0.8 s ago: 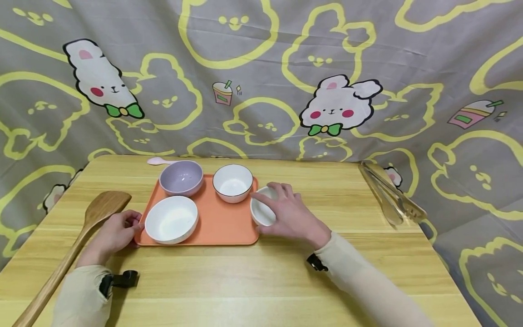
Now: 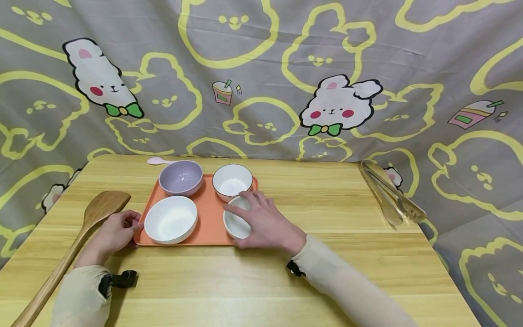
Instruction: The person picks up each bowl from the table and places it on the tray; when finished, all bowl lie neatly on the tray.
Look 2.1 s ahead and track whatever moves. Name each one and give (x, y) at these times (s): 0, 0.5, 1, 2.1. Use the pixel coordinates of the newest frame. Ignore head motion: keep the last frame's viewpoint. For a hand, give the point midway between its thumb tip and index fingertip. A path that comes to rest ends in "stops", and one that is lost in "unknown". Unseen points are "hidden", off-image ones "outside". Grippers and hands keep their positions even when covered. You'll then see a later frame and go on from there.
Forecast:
small white bowl: (241, 217) (228, 219) (224, 221) (221, 220)
right hand: (228, 226) (215, 229) (211, 231) (208, 230)

